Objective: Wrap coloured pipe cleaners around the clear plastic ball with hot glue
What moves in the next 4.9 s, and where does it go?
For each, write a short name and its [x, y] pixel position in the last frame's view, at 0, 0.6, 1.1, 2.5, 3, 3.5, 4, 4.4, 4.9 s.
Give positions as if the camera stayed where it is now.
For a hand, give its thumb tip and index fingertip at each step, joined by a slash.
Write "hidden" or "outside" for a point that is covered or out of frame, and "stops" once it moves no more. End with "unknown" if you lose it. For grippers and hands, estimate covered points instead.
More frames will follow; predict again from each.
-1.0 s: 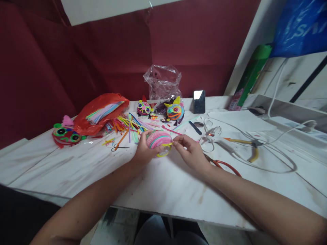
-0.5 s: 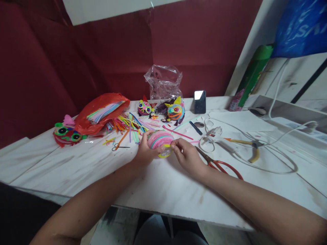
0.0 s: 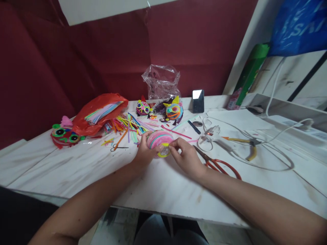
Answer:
plastic ball wrapped in pipe cleaners: [160, 143] [159, 143] [159, 143] [157, 142] [157, 141] [154, 138] stops
white hot glue gun: [211, 134] [211, 134] [211, 134] [211, 134] [211, 134] [211, 134] [211, 134] [214, 135] [202, 140]
left hand: [163, 146]/[152, 133] [163, 146]/[153, 133] [157, 140]/[152, 133] [156, 140]/[151, 132] [156, 138]/[150, 131] [151, 136]/[148, 130] [147, 133]/[146, 129] [148, 134]/[146, 131] [149, 135]/[144, 130]
right hand: [171, 147]/[171, 151] [171, 146]/[171, 147] [172, 137]/[175, 144] [172, 139]/[175, 145] [166, 145]/[167, 147] [216, 139]/[219, 139] [221, 143]/[225, 142] [222, 139]/[225, 140] unknown

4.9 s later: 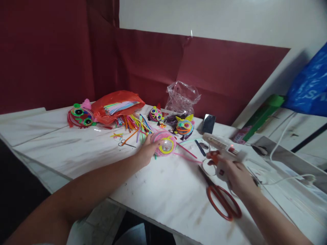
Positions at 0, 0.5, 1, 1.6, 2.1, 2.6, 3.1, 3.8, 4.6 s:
white hot glue gun: [214, 161] [200, 163] [200, 163] [202, 163] stops

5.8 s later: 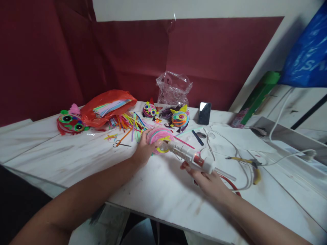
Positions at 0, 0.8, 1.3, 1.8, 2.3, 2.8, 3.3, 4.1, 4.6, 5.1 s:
plastic ball wrapped in pipe cleaners: [160, 140] [157, 136] [160, 141] [162, 143] [164, 144] [164, 146] [165, 146] [164, 147] [164, 149] [164, 150]
white hot glue gun: [195, 158] [218, 144] [216, 145] stops
left hand: [161, 141]/[153, 130] [155, 134]/[150, 127] [161, 142]/[154, 131] [165, 147]/[157, 132] [165, 147]/[157, 133] [168, 149]/[158, 134] [167, 148]/[158, 134] [168, 151]/[157, 134] [166, 147]/[158, 134] [168, 151]/[161, 138]
right hand: [187, 167]/[183, 168] [219, 149]/[220, 148] [197, 144]/[195, 143] [175, 147]/[172, 147] [175, 149]/[175, 152] [175, 151]/[175, 153] [174, 151]/[173, 154] [174, 150]/[176, 149] [174, 152]/[176, 151] [172, 150]/[175, 148]

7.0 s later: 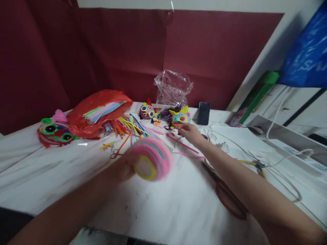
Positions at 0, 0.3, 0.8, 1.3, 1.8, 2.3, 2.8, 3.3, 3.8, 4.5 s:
plastic ball wrapped in pipe cleaners: hidden [169, 193] [166, 187] [166, 184] [165, 186] [165, 187] [164, 183] [162, 180] [163, 183] [166, 205]
magenta pipe cleaner: [184, 145] [184, 145] [184, 145] [184, 145] [184, 145] [167, 137] [169, 125] [155, 141] [159, 140] hidden
light pink pipe cleaner: hidden hidden [158, 118] [157, 122] [156, 127] hidden hidden hidden hidden hidden
right hand: [178, 129]/[179, 131] [165, 136]/[165, 137] [167, 117]/[167, 124] unknown

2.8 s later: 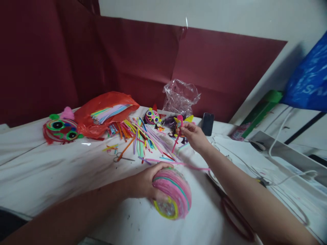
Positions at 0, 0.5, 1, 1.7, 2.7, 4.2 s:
plastic ball wrapped in pipe cleaners: [172, 193] [172, 189] [172, 192] [175, 218] [174, 203] [174, 202]
magenta pipe cleaner: [178, 133] [167, 148] [171, 147] hidden hidden hidden
left hand: [168, 211]/[173, 170] [163, 209]/[172, 163] [164, 210]/[175, 166] [161, 242]/[181, 186] [162, 230]/[178, 182] [162, 229]/[177, 179]
right hand: [179, 127]/[181, 129] [169, 155]/[169, 153] [176, 137]/[171, 146] [190, 125]/[190, 130] [152, 138]/[154, 140] [158, 133]/[159, 133]

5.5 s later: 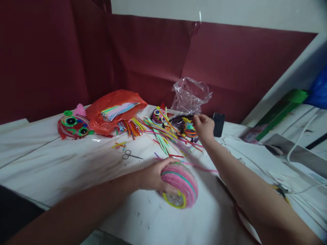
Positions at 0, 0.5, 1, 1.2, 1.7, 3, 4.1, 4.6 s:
plastic ball wrapped in pipe cleaners: [179, 185] [180, 189] [182, 193] [182, 193] [182, 193] [181, 192] [179, 189] [179, 189]
bunch of coloured pipe cleaners: [163, 136] [162, 135] [161, 131] [161, 129] [153, 133] stops
left hand: [179, 205]/[181, 165] [179, 209]/[183, 167] [179, 215]/[183, 167] [179, 214]/[183, 167] [179, 214]/[183, 167] [179, 212]/[183, 167] stops
right hand: [194, 116]/[191, 120] [167, 134]/[169, 135] [168, 127]/[167, 127] [170, 126]/[169, 126] [163, 127]/[163, 132] [175, 131]/[174, 132] [165, 139]/[168, 141] [173, 139]/[169, 140]

